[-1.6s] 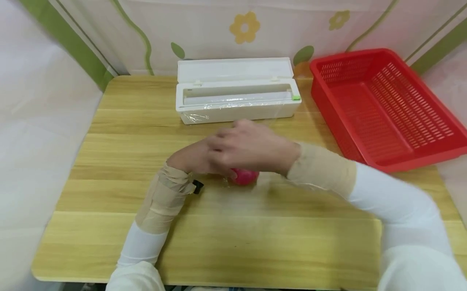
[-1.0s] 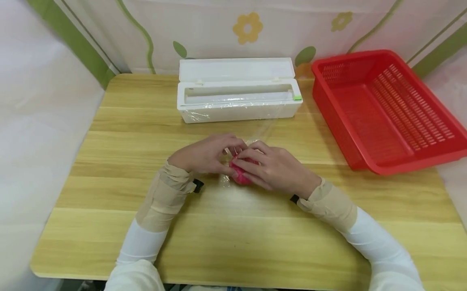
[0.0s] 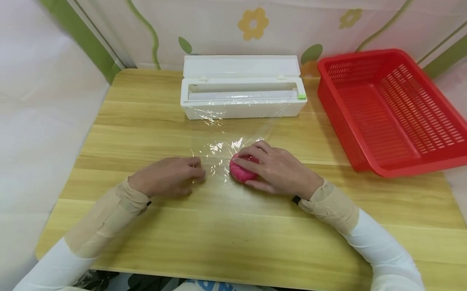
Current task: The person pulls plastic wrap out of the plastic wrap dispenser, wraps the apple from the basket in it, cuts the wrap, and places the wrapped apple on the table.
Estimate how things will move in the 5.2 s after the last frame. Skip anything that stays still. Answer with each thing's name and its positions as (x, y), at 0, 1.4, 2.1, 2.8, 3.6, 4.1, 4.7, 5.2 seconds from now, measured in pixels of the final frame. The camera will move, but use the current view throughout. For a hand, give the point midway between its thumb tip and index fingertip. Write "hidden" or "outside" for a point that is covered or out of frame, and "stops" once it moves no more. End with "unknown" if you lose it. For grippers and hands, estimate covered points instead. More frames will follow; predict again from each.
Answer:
pink apple: (243, 167) (246, 169) (250, 169) (250, 170) (248, 160) (247, 159) (246, 155) (246, 151)
clear plastic wrap sheet: (226, 145) (242, 139) (245, 135) (246, 133) (246, 133) (245, 131) (244, 129) (244, 127)
left hand: (193, 187) (230, 161) (252, 152) (254, 159) (250, 160) (244, 165) (244, 158) (245, 153)
right hand: (239, 173) (239, 166) (246, 159) (247, 158) (251, 157) (250, 164) (249, 158) (249, 152)

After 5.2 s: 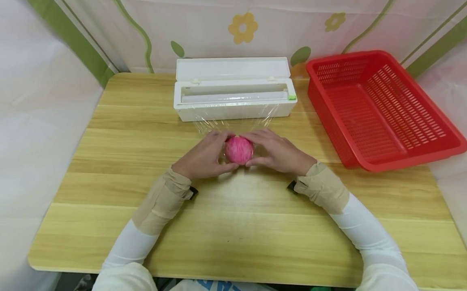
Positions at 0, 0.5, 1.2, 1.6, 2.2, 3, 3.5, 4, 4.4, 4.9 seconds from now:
pink apple: (239, 150) (239, 147) (239, 145) (237, 144) (238, 141) (238, 136) (237, 132) (236, 129) (236, 128) (235, 125)
clear plastic wrap sheet: (236, 128) (238, 126) (237, 124) (237, 123) (237, 121) (236, 119) (236, 117) stops
left hand: (238, 152) (238, 149) (234, 141) (232, 140) (230, 138) (229, 130) (230, 128) (232, 133) (231, 130) (231, 127)
right hand: (242, 152) (243, 149) (244, 143) (246, 140) (248, 135) (247, 130) (245, 126) (244, 123) (241, 128) (241, 127)

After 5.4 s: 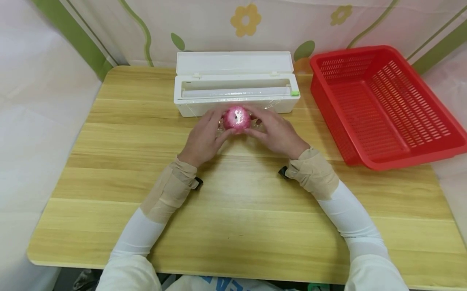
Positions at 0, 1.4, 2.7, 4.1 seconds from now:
pink apple: (236, 119) (236, 118) (237, 113) (236, 81)
clear plastic wrap sheet: (237, 110) (237, 110) (237, 107) (240, 81)
left hand: (234, 118) (226, 119) (235, 112) (235, 85)
right hand: (240, 119) (241, 115) (240, 113) (237, 85)

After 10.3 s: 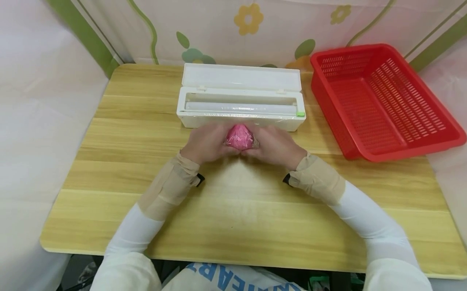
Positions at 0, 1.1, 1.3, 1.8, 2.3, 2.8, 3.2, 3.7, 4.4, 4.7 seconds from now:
pink apple: (239, 137) (243, 123) (244, 122) (246, 122) (246, 125) (246, 124) (246, 124) (248, 123) (252, 129) hidden
clear plastic wrap sheet: (242, 133) (248, 122) (249, 121) (252, 121) (254, 123) (255, 124) (256, 124) (258, 125) (265, 129) (265, 129)
left hand: (241, 138) (243, 126) (240, 125) (249, 121) (251, 124) (251, 126) (251, 125) (256, 119) (289, 100) (299, 89)
right hand: (240, 140) (247, 126) (246, 125) (246, 123) (257, 119) (280, 106) (298, 90) (297, 97) stops

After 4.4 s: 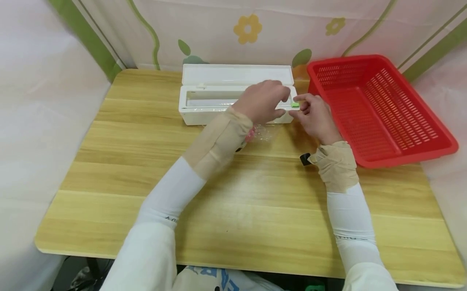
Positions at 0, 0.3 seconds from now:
left hand: (285, 105) (294, 95)

